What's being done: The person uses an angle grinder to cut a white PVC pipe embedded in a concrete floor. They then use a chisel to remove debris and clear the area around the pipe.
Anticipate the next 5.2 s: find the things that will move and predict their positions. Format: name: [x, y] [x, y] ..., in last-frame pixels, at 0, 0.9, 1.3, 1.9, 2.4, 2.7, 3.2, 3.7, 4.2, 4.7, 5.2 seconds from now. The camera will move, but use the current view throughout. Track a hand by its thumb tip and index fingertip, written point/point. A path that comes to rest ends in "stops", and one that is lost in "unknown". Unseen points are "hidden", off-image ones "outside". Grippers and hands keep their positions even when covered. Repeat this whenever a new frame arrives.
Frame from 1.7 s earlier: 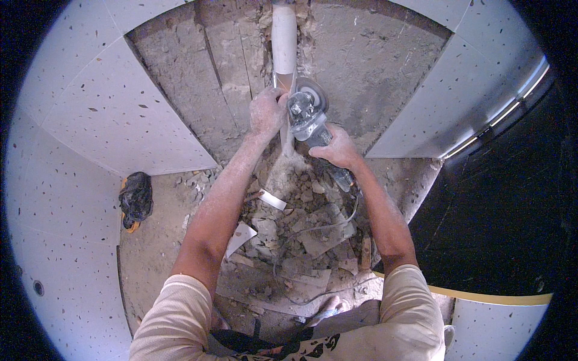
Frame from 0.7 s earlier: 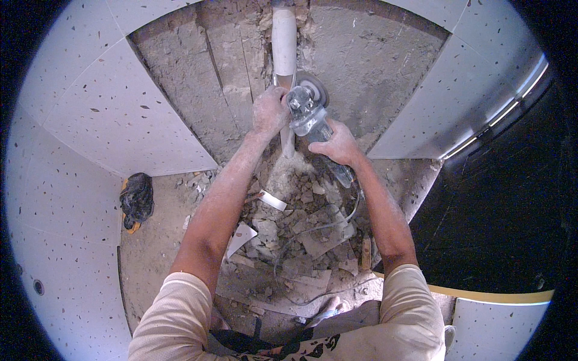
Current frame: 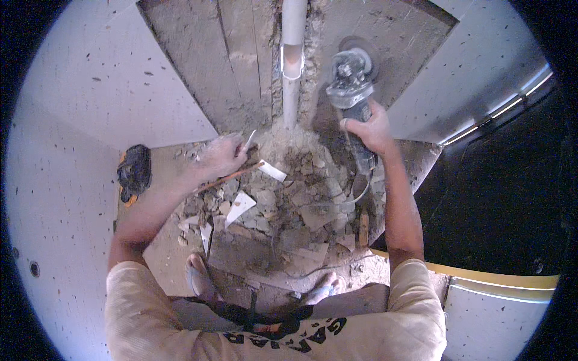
angle grinder: [355, 101] [364, 110] [359, 118] [346, 129] [346, 144] [345, 150] [338, 160] [337, 172] [335, 172] [346, 186] [360, 174]
narrow white PVC sliver: [249, 140] [170, 218] stops
left hand: [244, 151]/[238, 149] [168, 212]/[162, 213] [242, 191]/[239, 187] [334, 208]/[323, 191] [335, 210]/[320, 189] [335, 213]/[317, 193] [323, 217]/[314, 198] [327, 210]/[322, 203] [336, 222]/[340, 212] [322, 226]/[337, 221] [340, 209]/[337, 202]
right hand: [343, 123]/[350, 103] [350, 126]/[357, 109] [344, 128]/[351, 116] [333, 132]/[337, 127] [337, 131]/[337, 133] [338, 134]/[336, 138] [335, 143]/[334, 148] [324, 158]/[315, 155] [329, 161]/[327, 161] [329, 182]/[330, 183] [349, 173]/[361, 176]

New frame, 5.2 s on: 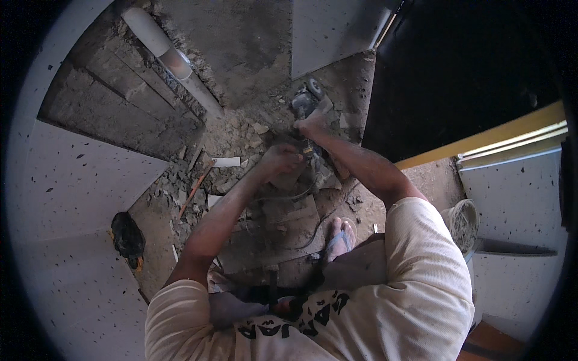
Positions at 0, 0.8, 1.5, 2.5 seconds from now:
angle grinder: [306, 116] [344, 98] [336, 101] hidden
left hand: [301, 158]/[298, 153] [233, 126]/[232, 119] [199, 114]/[194, 105] [145, 46]/[140, 30]
right hand: [295, 121]/[309, 117] [337, 104]/[353, 97] [326, 104]/[346, 97] [347, 266]/[358, 263]

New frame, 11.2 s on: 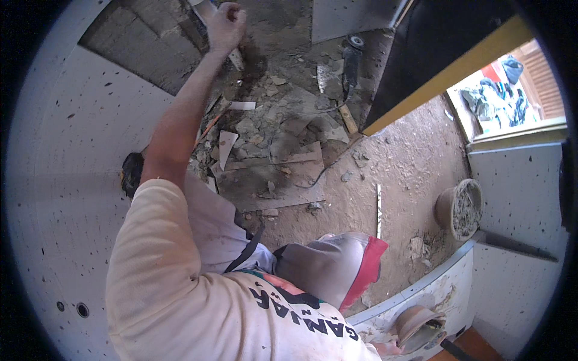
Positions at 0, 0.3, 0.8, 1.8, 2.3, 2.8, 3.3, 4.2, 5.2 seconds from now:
orange hacksaw blade: [212, 124] [212, 124] [212, 124] [212, 124] [212, 124] [216, 122] [225, 98] [244, 59] [235, 55]
left hand: [243, 11]/[236, 7] [255, 12]/[247, 7] outside [193, 23]/[191, 26] [196, 41]/[191, 41] [215, 126]/[209, 127] [222, 102]/[218, 105] [236, 35]/[238, 41] [234, 32]/[235, 41]
right hand: [401, 325]/[404, 327] [395, 297]/[396, 298] [400, 229]/[397, 230] [282, 39]/[286, 43] [276, 58]/[282, 61] [264, 86]/[267, 86] [244, 88]/[247, 87] [235, 47]/[231, 53] [233, 45]/[226, 51]

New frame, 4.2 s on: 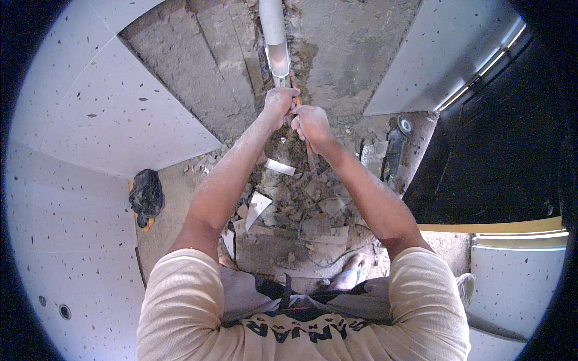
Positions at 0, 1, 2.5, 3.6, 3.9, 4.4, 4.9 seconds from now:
orange hacksaw blade: [303, 128] [296, 121] [290, 124] [286, 126] [293, 116] [301, 104] [296, 106]
left hand: [298, 91]/[298, 99] [299, 89]/[296, 99] [294, 92]/[292, 99] [291, 90]/[293, 96] [289, 81]/[280, 77] [279, 71]/[268, 61] [275, 72]/[269, 65]
right hand: [297, 109]/[289, 114] [296, 107]/[285, 110] [281, 108]/[284, 105] [287, 107]/[281, 104] [293, 105]/[289, 100] [301, 98]/[299, 91] [294, 97]/[290, 90]

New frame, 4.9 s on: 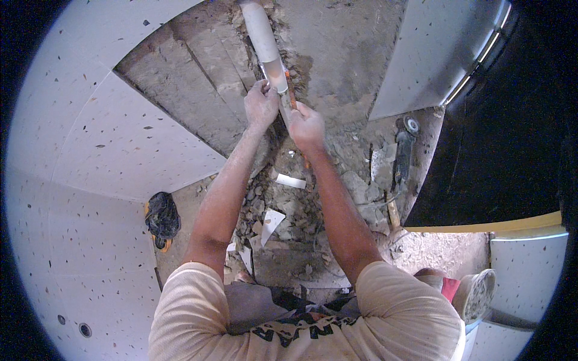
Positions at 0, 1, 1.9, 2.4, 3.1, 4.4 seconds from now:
orange hacksaw blade: [297, 121] [301, 126] [297, 133] [328, 137] [322, 158] [235, 190]
left hand: [273, 88]/[266, 82] [275, 96]/[271, 94] [284, 111]/[270, 104] [294, 98]/[275, 100] [309, 137]/[311, 149] [208, 220]/[209, 221]
right hand: [295, 111]/[290, 105] [295, 116]/[296, 105] [295, 116]/[291, 108] [320, 117]/[316, 109] [318, 137]/[318, 137] [245, 198]/[245, 195]

